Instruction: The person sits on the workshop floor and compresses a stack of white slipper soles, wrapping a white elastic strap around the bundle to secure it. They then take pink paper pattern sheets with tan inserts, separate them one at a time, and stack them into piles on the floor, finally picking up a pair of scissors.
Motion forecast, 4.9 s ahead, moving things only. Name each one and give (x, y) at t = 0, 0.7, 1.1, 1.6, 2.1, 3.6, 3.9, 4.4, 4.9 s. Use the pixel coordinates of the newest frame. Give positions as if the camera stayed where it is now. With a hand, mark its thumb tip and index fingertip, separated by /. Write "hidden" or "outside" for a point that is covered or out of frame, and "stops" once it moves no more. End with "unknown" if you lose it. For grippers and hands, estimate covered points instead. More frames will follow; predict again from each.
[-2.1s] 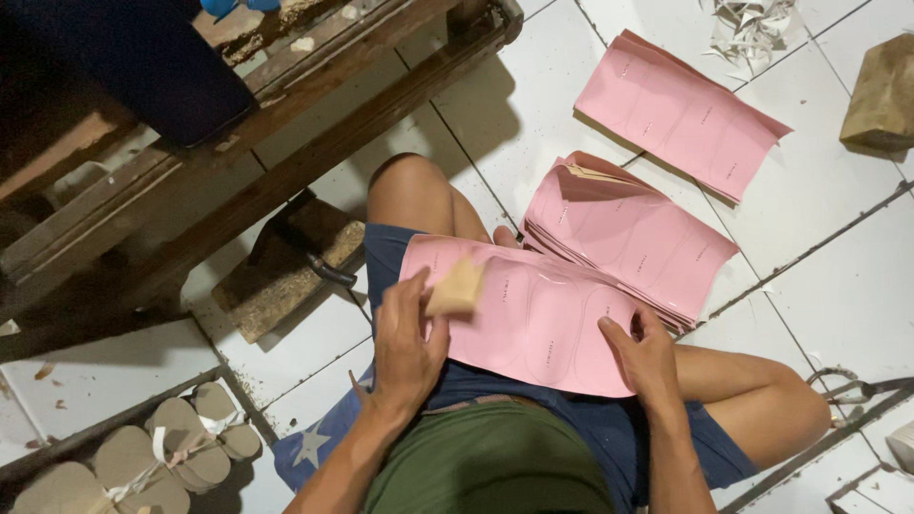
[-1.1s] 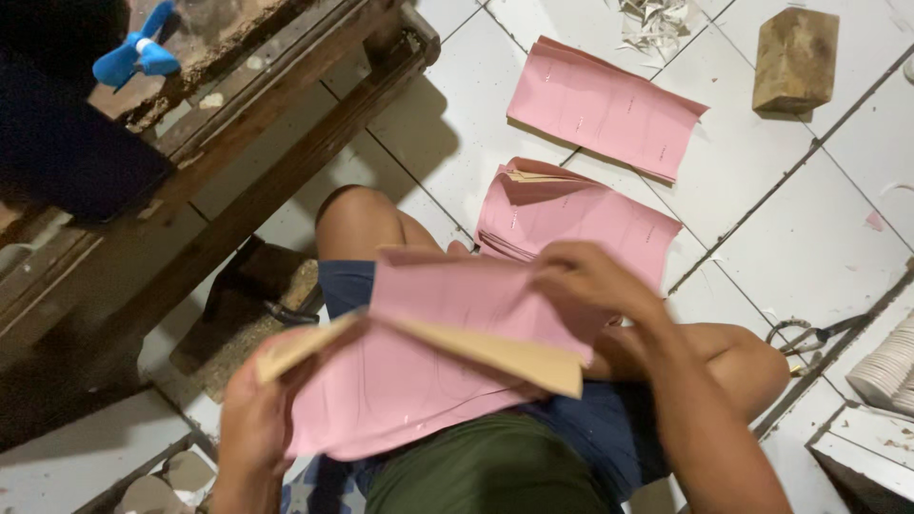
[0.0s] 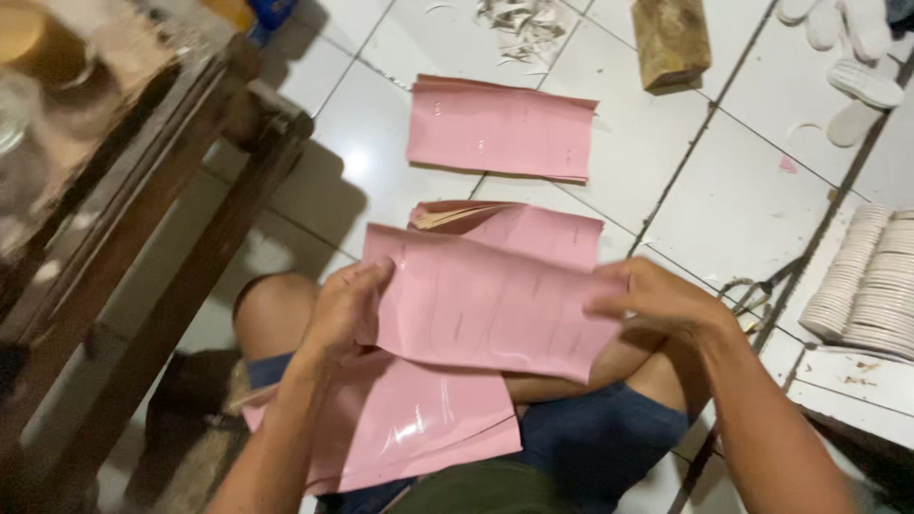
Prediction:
pink pattern sheet: (493, 304) (508, 134) stops
pink pattern sheet: (528, 233) (528, 233) (528, 233) (509, 257) (538, 250) (375, 414) (380, 408) (391, 404) (391, 404)
left hand: (383, 269)/(399, 273) (427, 163)/(423, 157) (412, 224)/(396, 213) (435, 260)/(407, 243) (498, 265)/(516, 246) (265, 407)/(263, 392) (254, 394)/(241, 376) (416, 267)/(404, 272) (411, 261)/(417, 264)
right hand: (586, 301)/(576, 282) (588, 152)/(607, 133) (493, 275)/(495, 261) (471, 281)/(474, 270) (555, 291)/(504, 301) (489, 360)/(480, 340) (491, 363)/(488, 341) (535, 300)/(539, 281) (428, 263)/(443, 250)

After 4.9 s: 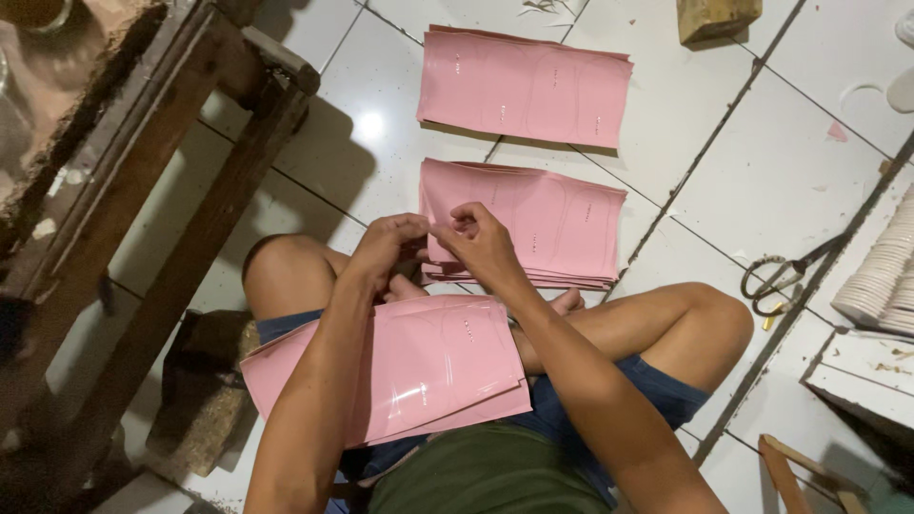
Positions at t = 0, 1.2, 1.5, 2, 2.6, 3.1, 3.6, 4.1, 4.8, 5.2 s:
pink pattern sheet: (526, 221) (556, 223) (662, 208) (685, 225) (412, 314) (399, 369) stops
pink pattern sheet: hidden hidden (487, 237) (487, 237) (487, 237) (487, 237) (487, 237) (522, 235) (570, 233) (511, 329)
left hand: (422, 228)/(429, 231) (479, 230)/(459, 182) (594, 273)/(593, 188) (484, 236)/(470, 247) (209, 295)/(243, 312) (249, 351)/(222, 339) (435, 233)/(422, 235) (452, 232)/(447, 231) (550, 214)/(548, 167) (437, 259)/(461, 264)
right hand: (439, 230)/(455, 217) (589, 250)/(580, 225) (743, 178)/(743, 154) (871, 145)/(863, 147) (565, 259)/(556, 258) (526, 307)/(523, 305) (538, 280)/(539, 267) (503, 265)/(501, 258) (555, 251)/(557, 229) (499, 281)/(480, 267)

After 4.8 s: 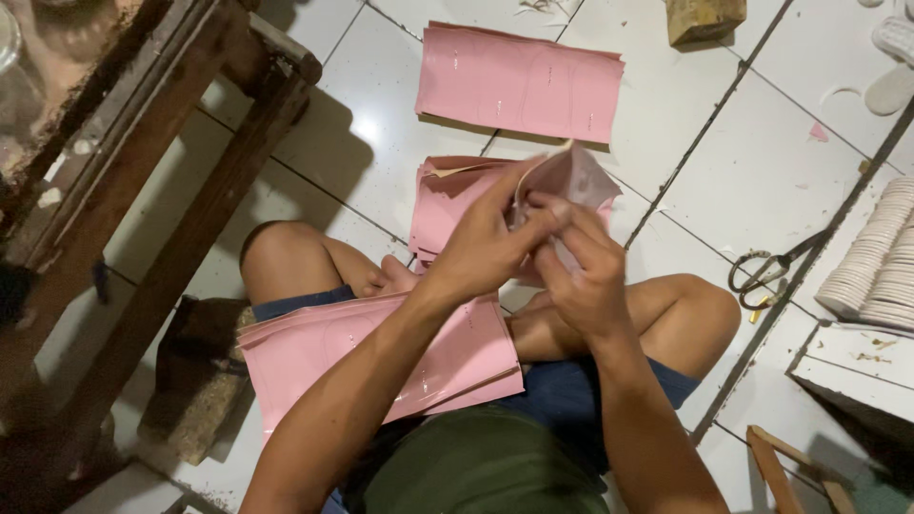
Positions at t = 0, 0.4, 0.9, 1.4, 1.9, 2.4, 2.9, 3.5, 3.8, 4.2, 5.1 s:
pink pattern sheet: (564, 200) (508, 282) (380, 362) (400, 359) stops
pink pattern sheet: hidden (517, 216) (517, 216) (517, 216) (517, 216) (515, 217) (573, 224) (538, 112) (524, 91) (520, 85) (520, 85)
left hand: (544, 202)/(542, 158) (437, 227)/(459, 236) (249, 366)/(268, 353) (261, 334)/(226, 322) (461, 243)/(450, 235) (466, 241)/(466, 219) (577, 183)/(572, 183) (441, 89)/(442, 102) (438, 75)/(422, 64) (445, 208)/(440, 206) (421, 212)/(416, 215)
right hand: (549, 239)/(551, 218) (494, 271)/(475, 258) (513, 317)/(505, 318) (538, 305)/(545, 290) (578, 234)/(607, 220) (583, 227)/(591, 230) (550, 273)/(576, 205) (643, 147)/(640, 146) (631, 97)/(642, 91) (594, 206)/(609, 185) (479, 241)/(482, 229)

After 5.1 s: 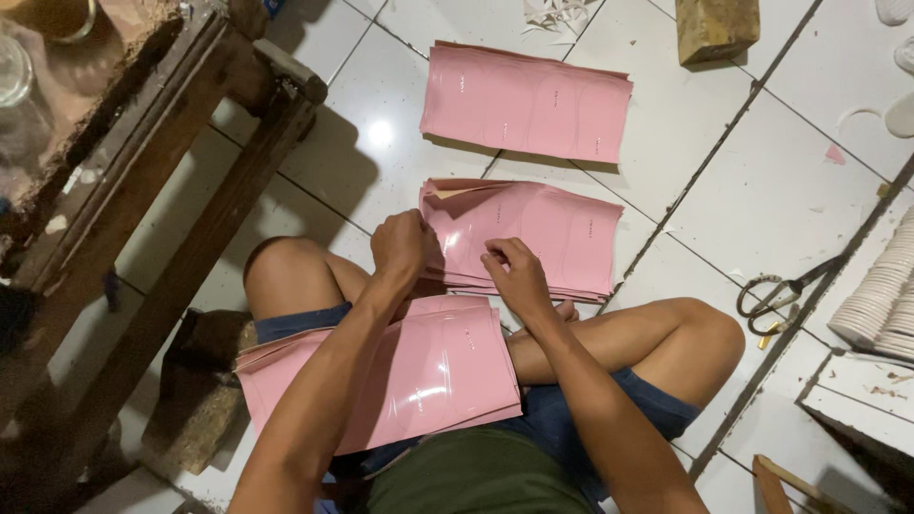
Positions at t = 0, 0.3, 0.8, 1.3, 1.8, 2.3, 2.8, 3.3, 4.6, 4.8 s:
pink pattern sheet: (524, 238) (523, 235) (525, 234) (510, 229) (630, 319) (403, 375) stops
pink pattern sheet: hidden hidden hidden hidden (488, 252) (488, 252) (488, 252) (522, 235) (645, 137) (571, 118)
left hand: (426, 225)/(421, 228) (433, 219)/(428, 221) (465, 234)/(467, 216) (506, 225)/(509, 212) (602, 287)/(640, 269) (288, 371)/(300, 373) (307, 321)/(291, 306) (439, 228)/(431, 224) (494, 194)/(494, 178) (455, 124)/(457, 121)
right hand: (484, 256)/(487, 244) (485, 259)/(488, 248) (470, 218)/(464, 223) (515, 235)/(515, 234) (599, 267)/(590, 243) (533, 305)/(530, 301) (543, 289)/(547, 274) (544, 277)/(548, 261) (805, 125)/(802, 121) (690, 124)/(680, 121)

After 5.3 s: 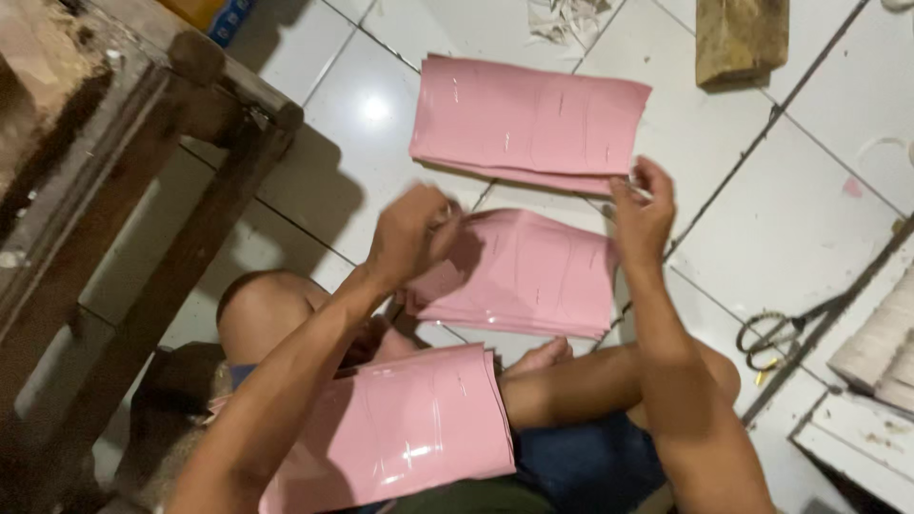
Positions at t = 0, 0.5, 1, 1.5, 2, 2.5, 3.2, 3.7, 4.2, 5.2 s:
pink pattern sheet: (528, 121) (517, 141) (517, 141) (517, 141) (517, 141) (517, 141) (517, 141) (517, 141) (517, 141) hidden
pink pattern sheet: (521, 271) (512, 267) (519, 268) (682, 207) (370, 402) (383, 427) stops
pink pattern sheet: hidden hidden hidden (436, 345) (436, 345) (436, 345) (532, 329) (673, 227) (551, 160) (521, 141)
pink pattern sheet: hidden hidden hidden hidden hidden hidden hidden (523, 293) (523, 293) (515, 277)
left hand: (460, 207)/(452, 200) (437, 223)/(437, 218) (498, 275)/(513, 263) (444, 257)/(492, 229) (243, 405)/(244, 380) (432, 290)/(430, 266) (493, 247)/(507, 222) (484, 227)/(484, 231) (445, 142)/(441, 153) (456, 190)/(491, 176)
right hand: (614, 177)/(638, 152) (595, 257)/(598, 246) (558, 282)/(579, 243) (770, 224)/(782, 192) (528, 366)/(523, 368) (536, 300)/(544, 280) (537, 258)/(527, 241) (777, 212)/(792, 176) (655, 190)/(655, 179) (566, 215)/(561, 207)

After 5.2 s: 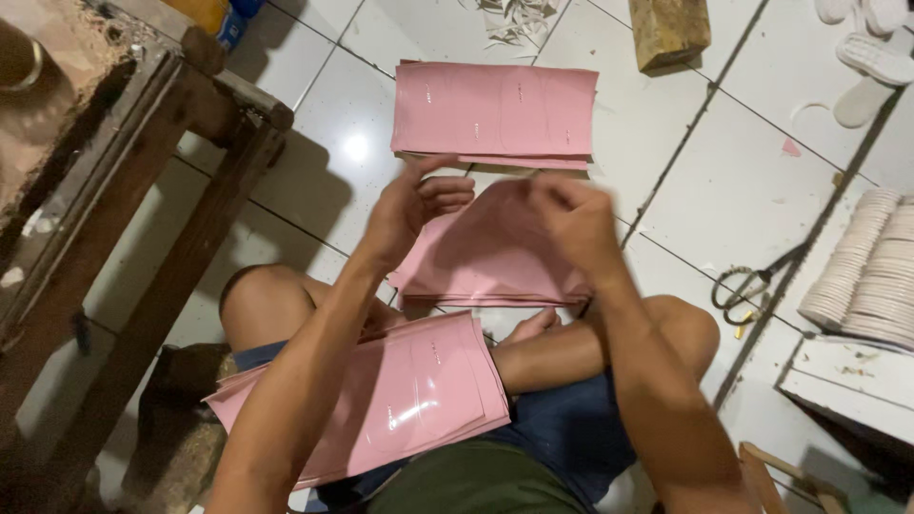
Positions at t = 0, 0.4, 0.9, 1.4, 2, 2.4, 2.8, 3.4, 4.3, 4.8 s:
pink pattern sheet: (493, 240) (579, 169) (508, 199) (372, 342) (370, 407) stops
pink pattern sheet: hidden (481, 261) (481, 261) (481, 261) (481, 261) (481, 261) (476, 255) (760, 183) (544, 217) (504, 114)
left hand: (434, 175)/(465, 164) (462, 240)/(470, 217) (406, 185)/(410, 185) (189, 349)/(194, 337) (421, 269)/(416, 252) (432, 256)/(416, 234) (519, 293)/(527, 279) (518, 228)/(527, 218) (406, 231)/(415, 217) (406, 151)/(382, 128)
right hand: (537, 192)/(532, 186) (682, 145)/(678, 130) (619, 218)/(615, 212) (569, 330)/(565, 322) (550, 283)/(558, 263) (547, 287)/(551, 271) (530, 288)/(523, 245) (884, 137)/(877, 136) (676, 225)/(673, 217) (609, 130)/(628, 112)

